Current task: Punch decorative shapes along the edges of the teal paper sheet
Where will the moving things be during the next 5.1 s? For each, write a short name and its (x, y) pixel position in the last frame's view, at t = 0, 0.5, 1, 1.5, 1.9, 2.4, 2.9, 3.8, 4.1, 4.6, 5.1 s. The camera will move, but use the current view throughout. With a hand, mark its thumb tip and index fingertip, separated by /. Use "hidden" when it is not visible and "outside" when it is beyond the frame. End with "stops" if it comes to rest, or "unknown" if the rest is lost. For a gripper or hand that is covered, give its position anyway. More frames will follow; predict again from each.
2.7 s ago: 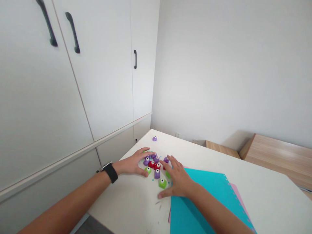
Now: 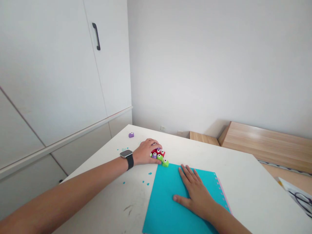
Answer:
green craft punch: (166, 163) (165, 172) (164, 158) (166, 156) (172, 162) (171, 162) (171, 161) (171, 161) (205, 149) (220, 160) (220, 161)
green craft punch: hidden (149, 157) (147, 158) (147, 159) (147, 160) (144, 160) (143, 158) (143, 158) (157, 157) (179, 157) (191, 160)
red craft punch: hidden (163, 154) (163, 154) (163, 154) (163, 154) (164, 153) (187, 148) (210, 154) stops
red craft punch: hidden (153, 152) (152, 153) (151, 154) (151, 155) (148, 153) (146, 150) (146, 149) (142, 141) (184, 142) (191, 148)
purple craft punch: (155, 156) (155, 158) (153, 159) (152, 160) (152, 160) (148, 158) (146, 154) (147, 154) (143, 145) (183, 146) hidden
left hand: (161, 164)/(163, 149) (148, 160)/(148, 146) (151, 167)/(154, 149) (154, 169)/(157, 150) (155, 165)/(156, 151) (152, 161)/(153, 150) (150, 156)/(150, 148) (150, 155)/(150, 148) (148, 146)/(146, 142) (186, 150)/(183, 142) (197, 154)/(193, 148)
right hand: (177, 200)/(179, 170) (166, 177)/(168, 164) (161, 163)/(161, 155) (165, 161)/(163, 152) (172, 166)/(169, 158) (164, 157)/(164, 153) (187, 149)/(188, 148) (169, 162)/(170, 158) (203, 149)/(205, 146) (217, 160)/(217, 156) (206, 155)/(205, 151)

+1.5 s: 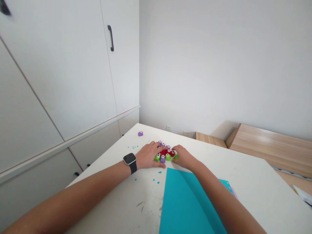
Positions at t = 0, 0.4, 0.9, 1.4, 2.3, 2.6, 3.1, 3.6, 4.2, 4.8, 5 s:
green craft punch: (175, 156) (182, 162) (182, 161) (181, 161) (181, 161) (216, 150) (231, 163) stops
green craft punch: (157, 157) (158, 158) (155, 159) (154, 156) (154, 156) (167, 156) (189, 158) (201, 161) (204, 164) stops
red craft punch: (173, 153) (173, 153) (174, 153) (197, 148) (219, 156) stops
red craft punch: (162, 153) (161, 154) (159, 152) (157, 149) (157, 147) (153, 140) (194, 142) (201, 149) (195, 153) stops
purple craft punch: (163, 159) (162, 158) (159, 157) (157, 153) (157, 152) (154, 144) (193, 146) hidden hidden hidden hidden
left hand: (165, 168)/(167, 149) (166, 164)/(166, 150) (163, 159)/(164, 149) (161, 155)/(160, 147) (160, 154)/(160, 147) (159, 145)/(157, 141) (196, 151)/(193, 143) (207, 155)/(203, 149) (197, 157)/(196, 155) (199, 151)/(194, 150) (188, 167)/(191, 152)
right hand: (175, 160)/(172, 152) (182, 166)/(179, 158) (173, 156)/(173, 152) (196, 150)/(197, 149) (179, 162)/(179, 158) (214, 151)/(215, 147) (227, 163)/(227, 158) (217, 156)/(215, 152) (204, 168)/(204, 162) (207, 162)/(208, 156) (200, 168)/(203, 150)

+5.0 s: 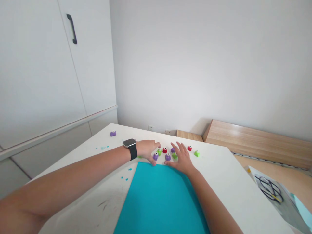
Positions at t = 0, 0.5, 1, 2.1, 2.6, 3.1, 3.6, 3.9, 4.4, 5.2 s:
red craft punch: (165, 150) (172, 151) (173, 153) hidden hidden hidden hidden hidden hidden hidden
purple craft punch: hidden hidden (137, 143) (133, 142) (143, 135) (141, 138) (140, 142) (139, 144) (136, 139) (185, 150)
left hand: (157, 162)/(162, 147) (167, 158)/(170, 147) (140, 151)/(145, 141) (134, 146)/(136, 142) (145, 140)/(144, 138) (143, 146)/(144, 143) (141, 146)/(143, 143) (140, 146)/(140, 144) (140, 139)/(138, 139) (189, 151)/(185, 148)
right hand: (168, 161)/(173, 144) (177, 151)/(175, 149) (186, 149)/(186, 150) (167, 156)/(168, 152) (177, 155)/(177, 151) (182, 155)/(183, 149) (184, 153)/(187, 146) (188, 153)/(191, 147) (195, 154)/(199, 149) (195, 153)/(198, 149)

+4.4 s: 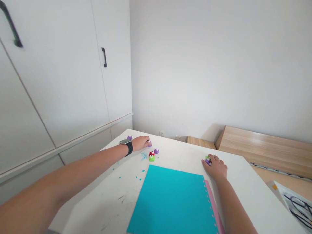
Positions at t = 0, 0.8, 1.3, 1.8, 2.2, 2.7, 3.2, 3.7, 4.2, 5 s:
green craft punch: (152, 158) (152, 158) (153, 158) (153, 157) (151, 155) hidden hidden hidden (194, 159) (196, 161)
red craft punch: (152, 154) (152, 154) (152, 154) (152, 154) (150, 152) hidden hidden hidden (196, 156) (197, 157)
purple craft punch: (149, 143) (194, 156) (192, 157) (196, 159) (195, 158) (198, 158) (199, 159) hidden hidden hidden
purple craft punch: (156, 151) (156, 151) (156, 151) (156, 151) (156, 151) (157, 150) (171, 146) (198, 158) (200, 160) hidden
left hand: (152, 143)/(150, 143) (198, 157)/(194, 154) (159, 163)/(164, 153) (154, 164)/(157, 155) (153, 160)/(155, 153) (157, 154)/(158, 149) (172, 150)/(172, 146) (201, 165)/(197, 156) (195, 166)/(194, 158) (174, 187)/(175, 166)
right hand: (205, 160)/(209, 156) (204, 160)/(209, 156) (196, 156)/(193, 151) (198, 161)/(195, 156) (198, 161)/(195, 156) (197, 160)/(197, 156) (206, 156)/(204, 154) (215, 156)/(215, 154) (218, 158)/(215, 156) (197, 162)/(197, 157)

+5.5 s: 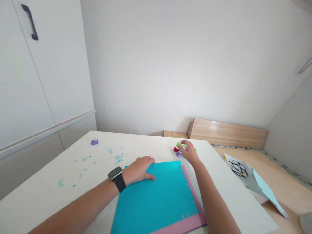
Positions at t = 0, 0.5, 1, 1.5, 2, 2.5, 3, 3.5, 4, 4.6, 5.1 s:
teal paper sheet: (155, 194) (160, 176) (163, 172) (162, 172) (161, 172) (161, 172) (161, 172) (161, 173) (161, 173) (163, 176) (164, 178)
green craft punch: (181, 145) (204, 174) (195, 178) (194, 178) (195, 178) (195, 178) (195, 178) (194, 178) stops
left hand: (155, 180)/(154, 167) (154, 156)/(154, 158) (155, 156)/(154, 157) (155, 156)/(155, 159) (156, 157)/(154, 159) (156, 156)/(154, 159) (156, 157)/(155, 159) (156, 158)/(156, 159) (155, 157)/(155, 158) (158, 159)/(157, 161) (159, 162)/(158, 164)
right hand: (180, 147)/(180, 145) (204, 177)/(207, 173) (193, 183)/(197, 178) (193, 183)/(197, 179) (194, 183)/(197, 179) (194, 183)/(198, 179) (194, 182)/(197, 179) (194, 183)/(197, 179) (193, 183)/(197, 179) (193, 184)/(197, 179) (195, 181)/(195, 177)

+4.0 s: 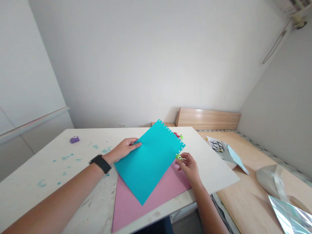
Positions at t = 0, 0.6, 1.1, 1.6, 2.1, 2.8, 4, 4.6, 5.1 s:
teal paper sheet: (150, 159) (152, 161) (152, 162) (152, 165) (152, 168) (153, 160) (147, 164) (133, 160) (132, 163)
green craft punch: (179, 157) (178, 158) (178, 159) (177, 163) (178, 163) (178, 151) (167, 144) (154, 140) (154, 140)
right hand: (178, 161)/(181, 157) (177, 161)/(181, 158) (179, 159)/(180, 156) (176, 165)/(178, 162) (178, 165)/(178, 161) (179, 151)/(180, 152) (166, 144)/(166, 141) (155, 142)/(153, 140) (155, 143)/(154, 140)

